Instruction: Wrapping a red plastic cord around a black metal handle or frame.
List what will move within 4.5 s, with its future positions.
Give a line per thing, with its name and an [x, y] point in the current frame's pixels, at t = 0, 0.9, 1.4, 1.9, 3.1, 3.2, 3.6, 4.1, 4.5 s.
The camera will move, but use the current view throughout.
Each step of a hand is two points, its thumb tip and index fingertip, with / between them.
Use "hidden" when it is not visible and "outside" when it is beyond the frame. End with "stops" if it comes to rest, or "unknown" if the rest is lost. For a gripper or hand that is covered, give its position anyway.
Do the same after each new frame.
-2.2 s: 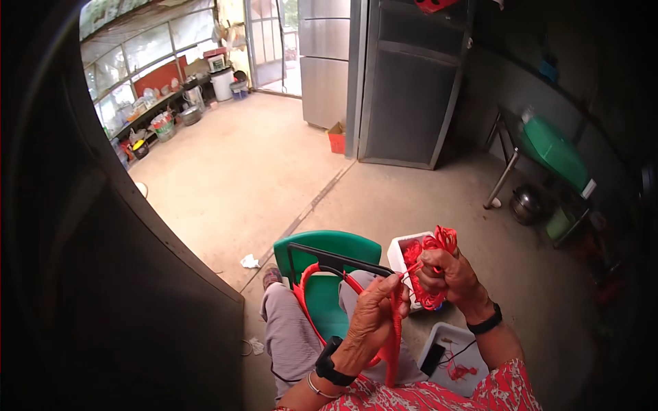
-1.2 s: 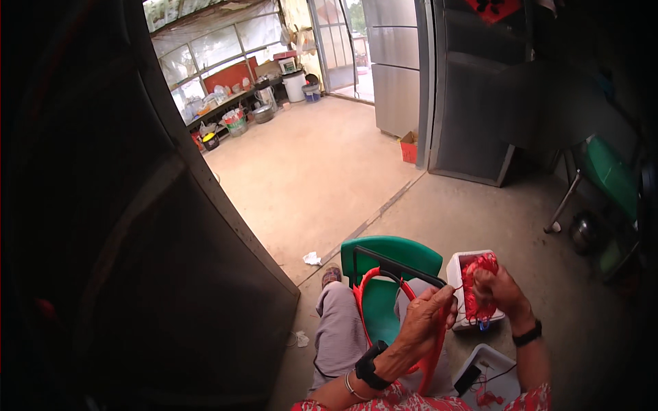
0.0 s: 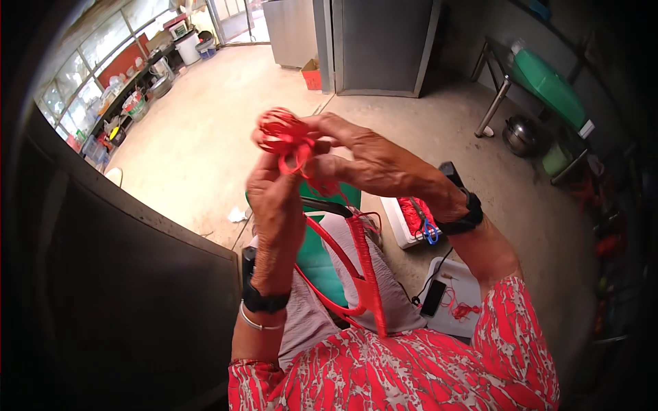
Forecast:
bundle of red plastic cord: [290, 144] [340, 229] [357, 200] [404, 152] [412, 183] [484, 129] [460, 164] [405, 190] [372, 226]
left hand: [297, 154]/[305, 137] [328, 228]/[334, 213] [335, 223]/[339, 209] [351, 226]/[357, 216] [371, 214]/[375, 216] [366, 215]/[369, 217] [369, 213]/[370, 215] [372, 212]/[372, 213] [369, 214]/[371, 204]
right hand: [311, 165]/[297, 136] [360, 215]/[346, 212] [364, 208]/[358, 202] [421, 157]/[419, 132] [414, 185]/[412, 181] [463, 144]/[457, 142] [453, 170]/[450, 140] [395, 191]/[398, 202] [366, 241]/[366, 225]

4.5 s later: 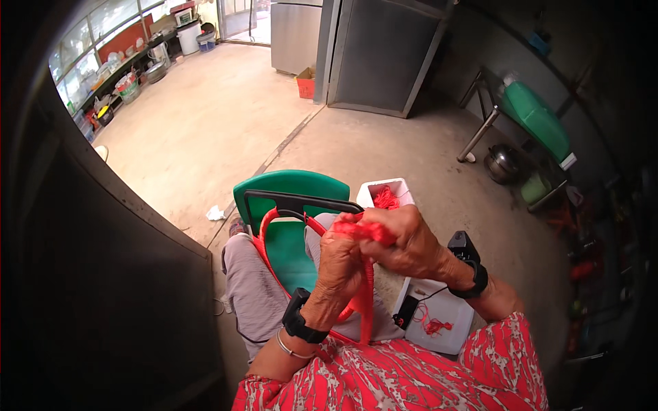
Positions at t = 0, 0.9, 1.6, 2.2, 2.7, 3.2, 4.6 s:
black frame partly wrapped in red cord: [317, 239] [319, 236] [325, 235] [320, 236] [331, 252] stops
bundle of red plastic cord: [365, 231] [435, 189] [444, 191] [451, 190] [499, 179] [450, 211] [552, 252]
left hand: [359, 220]/[361, 211] [362, 211]/[377, 216] [345, 205]/[378, 220] [372, 212]/[381, 227] [325, 220]/[323, 206] [453, 221]/[451, 214] [385, 198]/[387, 191]
right hand: [359, 244]/[359, 230] [426, 185]/[441, 202] [434, 182]/[446, 201] [444, 181]/[448, 197] [508, 168]/[487, 160] [497, 198]/[485, 180] [564, 244]/[563, 246]

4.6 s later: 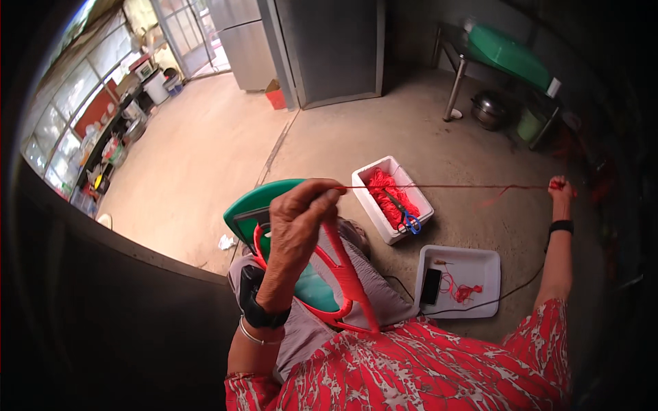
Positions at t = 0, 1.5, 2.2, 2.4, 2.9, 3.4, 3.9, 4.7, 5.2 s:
black frame partly wrapped in red cord: [317, 257] [300, 240] [295, 240] [295, 239] [296, 239] [293, 233] [301, 240] [302, 245] [297, 243]
bundle of red plastic cord: [559, 187] [347, 204] [320, 165] [310, 208] [296, 234] [293, 216] [408, 107] [299, 218] [280, 203]
left hand: [333, 192]/[337, 184] [309, 228]/[309, 207] [274, 230]/[275, 229] [300, 261]/[294, 255] [354, 276]/[355, 265] [352, 218]/[351, 212] [253, 195]/[265, 202] [299, 224]/[303, 223] [276, 213]/[277, 206]
right hand: [569, 176]/[568, 178] [348, 222]/[346, 223] [334, 180]/[331, 184] [327, 213]/[325, 217] [316, 237]/[309, 235] [319, 216]/[314, 220] [413, 104]/[400, 104] [314, 232]/[306, 230] [299, 222]/[290, 208]

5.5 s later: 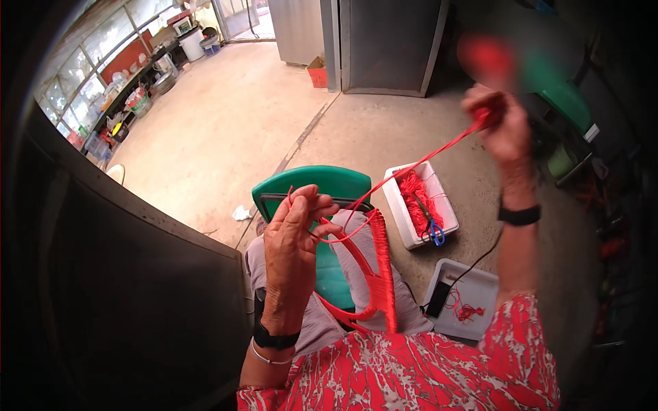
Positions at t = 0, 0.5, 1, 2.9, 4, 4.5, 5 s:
black frame partly wrapped in red cord: [341, 241] [329, 238] [330, 241] [316, 241] [331, 239] stops
bundle of red plastic cord: [487, 87] [521, 156] [412, 186] [361, 120] [347, 206] [389, 188] [412, 170]
left hand: [296, 200]/[314, 193] [365, 217]/[378, 216] [358, 216]/[374, 214] [331, 221]/[358, 213] [362, 225]/[360, 219] [371, 223]/[368, 213] [366, 213]/[381, 210]
right hand: [500, 78]/[491, 85] [515, 152]/[518, 163] [411, 193]/[417, 210] [394, 148]/[384, 128] [376, 208]/[366, 201] [393, 190]/[388, 186] [406, 158]/[402, 160]

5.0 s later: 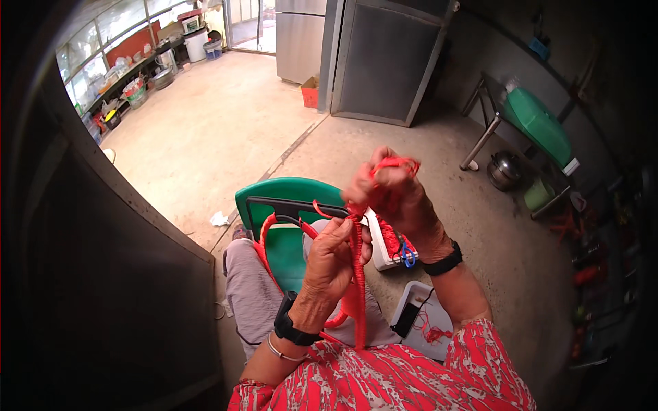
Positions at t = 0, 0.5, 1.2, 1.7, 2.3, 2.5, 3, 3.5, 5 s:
bundle of red plastic cord: [389, 180] [549, 157] [375, 205] [352, 198] [368, 191] [353, 188] [398, 183] [412, 141] [480, 88]
left hand: [344, 218]/[358, 217] [342, 223]/[360, 223] [339, 224]/[357, 221] [350, 228]/[355, 226] [340, 231]/[327, 222] [342, 210]/[339, 213] [302, 211]/[312, 216] [288, 198]/[302, 206] [312, 187]/[321, 189]
right hand: [384, 169]/[380, 172] [544, 152]/[549, 147] [364, 208]/[351, 205] [344, 215]/[352, 230] [342, 215]/[359, 219] [338, 211]/[352, 203] [405, 181]/[391, 175] [412, 142]/[403, 138] [490, 72]/[482, 74]

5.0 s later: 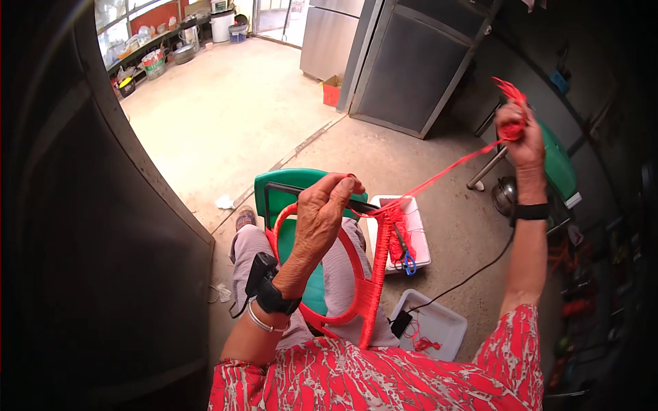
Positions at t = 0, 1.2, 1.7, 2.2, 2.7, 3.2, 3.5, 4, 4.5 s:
black frame partly wrapped in red cord: [334, 238] [328, 232] [325, 232] [322, 230] [328, 232] [331, 230] [329, 230] [326, 228] [325, 234]
bundle of red plastic cord: [512, 113] [416, 182] [419, 174] [421, 173] [420, 181] [352, 175] [355, 232] [350, 218] [350, 208]
left hand: [350, 180]/[356, 183] [368, 217]/[380, 218] [356, 216]/[377, 213] [365, 216]/[378, 223] [364, 219]/[381, 226] [358, 227]/[369, 218] [337, 240]/[356, 212] [350, 228]/[355, 219] [354, 227]/[351, 219]
right hand: [523, 100]/[516, 101] [416, 186]/[423, 206] [420, 174]/[437, 198] [420, 178]/[437, 200] [420, 181]/[431, 199] [372, 183]/[357, 165] [365, 229]/[340, 212] [391, 179]/[383, 173] [363, 233]/[353, 227]

